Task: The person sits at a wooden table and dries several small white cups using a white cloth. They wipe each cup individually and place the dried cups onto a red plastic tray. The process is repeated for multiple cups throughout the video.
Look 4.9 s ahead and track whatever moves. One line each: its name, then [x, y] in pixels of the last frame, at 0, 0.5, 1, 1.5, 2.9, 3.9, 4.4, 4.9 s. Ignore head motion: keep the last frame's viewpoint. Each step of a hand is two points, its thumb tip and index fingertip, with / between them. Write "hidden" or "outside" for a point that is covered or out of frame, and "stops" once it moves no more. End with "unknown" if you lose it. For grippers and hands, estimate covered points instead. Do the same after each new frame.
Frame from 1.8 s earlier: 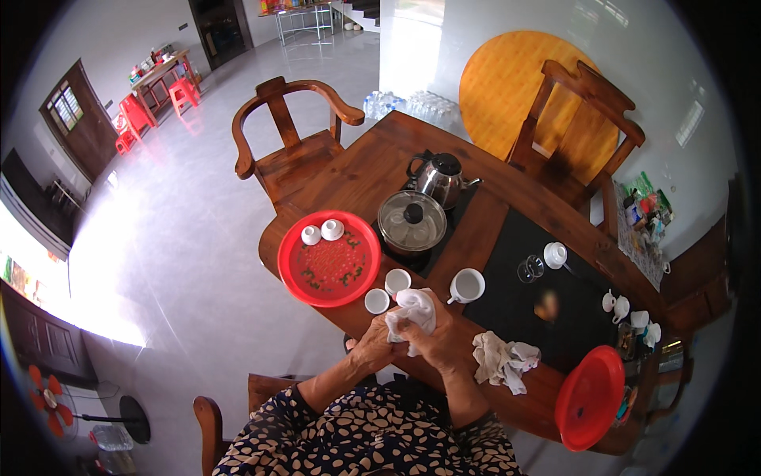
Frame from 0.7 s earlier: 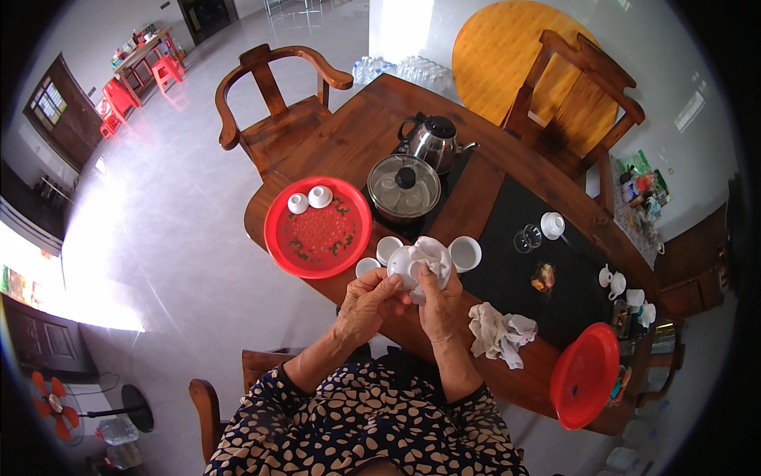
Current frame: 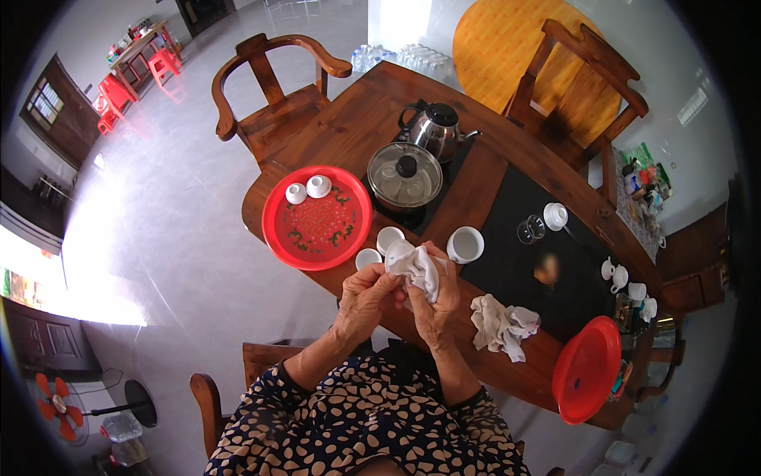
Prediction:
small white cup: [400, 256] [404, 273] [399, 258] [402, 259] [344, 248] [346, 203] [341, 198] [341, 198]
white cloth: [419, 270] [411, 277] [409, 269] [405, 292] [416, 297] stops
left hand: [390, 273]/[400, 274] [400, 287]/[404, 282] [388, 273]/[399, 267] [377, 266]/[395, 260] [330, 259]/[336, 255] [328, 259]/[323, 253] [357, 288]/[353, 278] [367, 285]/[358, 256]
right hand: [411, 279]/[422, 258] [397, 284]/[408, 261] [401, 277]/[411, 255] [402, 294]/[411, 281] [350, 263]/[348, 229] [351, 215]/[350, 190] [379, 233]/[378, 219] [382, 270]/[390, 278]

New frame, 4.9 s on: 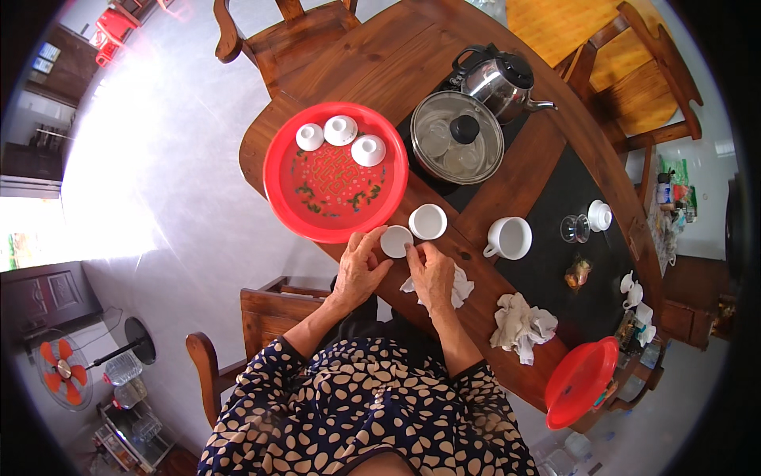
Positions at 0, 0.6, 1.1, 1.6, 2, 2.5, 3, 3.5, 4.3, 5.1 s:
small white cup: [396, 242] [398, 244] [387, 256] [437, 251] [519, 228] [519, 227] [485, 240] [460, 274] [445, 289] [439, 291]
white cloth: [454, 286] [454, 286] [454, 286] [454, 286] [454, 286] [454, 286] [430, 283] [482, 288] [461, 316] [489, 323]
left hand: [389, 263]/[383, 227] [388, 264]/[386, 231] [383, 276]/[381, 234] [427, 268]/[434, 228] [507, 246]/[522, 213] [505, 241]/[526, 214] [476, 248]/[485, 221] [453, 272]/[468, 251] [440, 285]/[454, 269] [435, 293]/[446, 270]
right hand: [409, 246]/[416, 256] [409, 248]/[416, 260] [401, 257]/[407, 268] [462, 275]/[456, 281] [514, 293]/[510, 292] [493, 289]/[492, 287] [432, 290]/[440, 275] [464, 293]/[477, 269] [447, 309]/[453, 292] [477, 323]/[493, 307]

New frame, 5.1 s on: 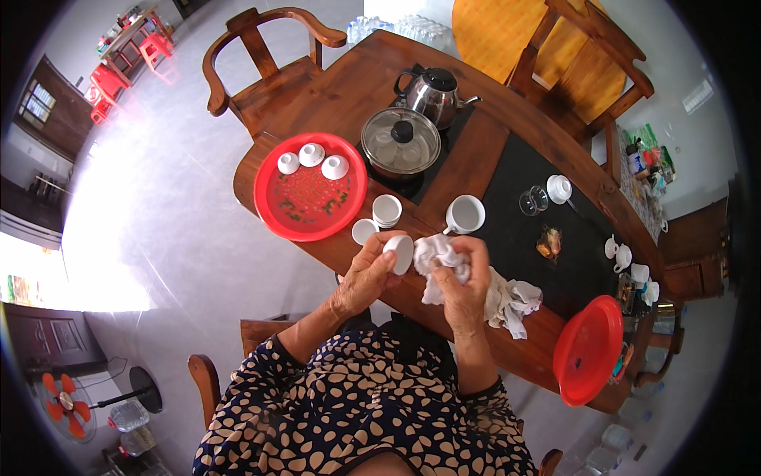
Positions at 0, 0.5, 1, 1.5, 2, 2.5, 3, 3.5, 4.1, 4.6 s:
small white cup: [398, 255] [405, 270] [400, 266] [391, 246] [395, 262] [399, 278] [409, 258] [407, 253] [403, 254] [399, 243]
white cloth: [439, 261] [422, 265] [425, 258] [398, 274] [401, 264] [410, 258] [423, 240] [430, 228] [425, 251] [414, 249]
left hand: [393, 254]/[403, 240] [414, 287]/[411, 254] [404, 269]/[406, 253] [384, 237]/[398, 242] [395, 253]/[406, 256] [408, 257]/[412, 274] [410, 271]/[413, 262] [407, 268]/[407, 265] [403, 266]/[404, 271] [389, 251]/[393, 262]
right hand: [431, 267]/[441, 249] [423, 267]/[423, 245] [424, 257]/[424, 242] [397, 283]/[405, 263] [402, 271]/[400, 250] [403, 254]/[414, 238] [421, 233]/[422, 221] [424, 229]/[432, 218] [421, 237]/[422, 231] [405, 241]/[410, 231]

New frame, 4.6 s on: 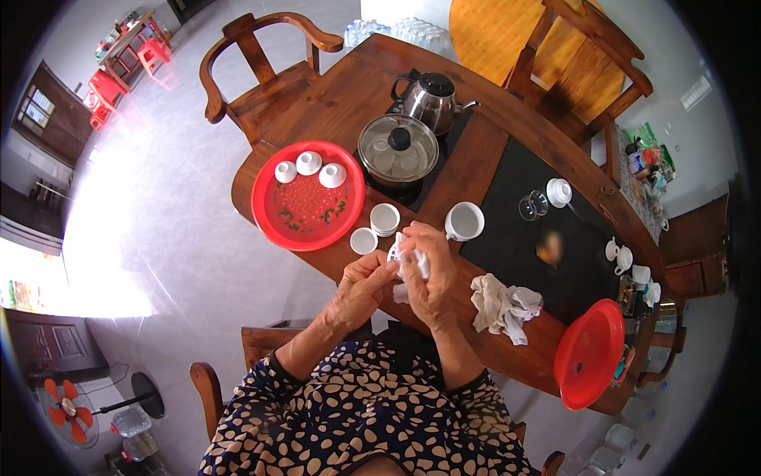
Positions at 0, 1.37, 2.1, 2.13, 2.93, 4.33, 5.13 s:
small white cup: [397, 253] [400, 255] [397, 253] [395, 254] [396, 261] [390, 267] [390, 265]
white cloth: [411, 262] [423, 254] [413, 274] [412, 277] [407, 267] [409, 262] [413, 259]
left hand: [387, 262]/[391, 273] [371, 248]/[397, 240] [373, 255]/[385, 257] [374, 256]/[384, 258] [396, 277]/[403, 275] [396, 281]/[389, 273] [396, 279]/[392, 266]
right hand: [403, 252]/[408, 242] [416, 247]/[419, 231] [406, 268]/[407, 258] [405, 271]/[407, 262] [397, 266]/[399, 255] [397, 263]/[402, 247] [398, 259]/[406, 239]

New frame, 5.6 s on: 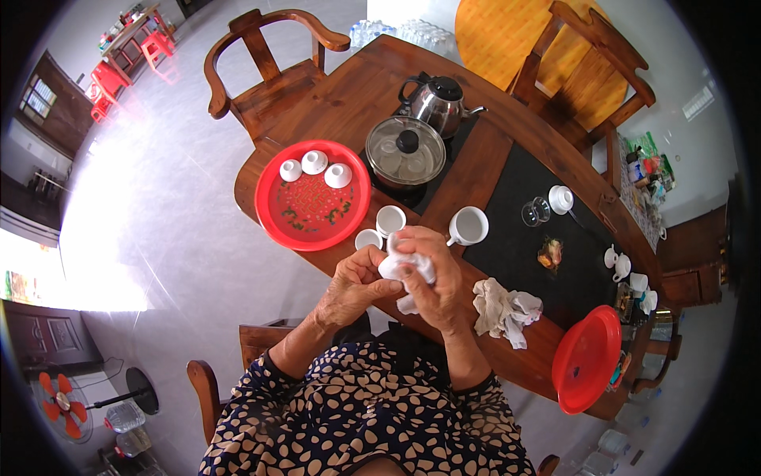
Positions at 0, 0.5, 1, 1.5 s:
small white cup: [391, 268] [397, 245] [395, 243] [400, 250]
white cloth: [411, 264] [396, 273] [403, 265] [423, 252]
left hand: [396, 280]/[391, 269] [374, 254]/[395, 237] [380, 250]/[387, 250] [380, 251]/[389, 250]
right hand: [398, 267]/[404, 247] [392, 275]/[397, 257] [397, 258]/[401, 240] [425, 242]/[420, 228]

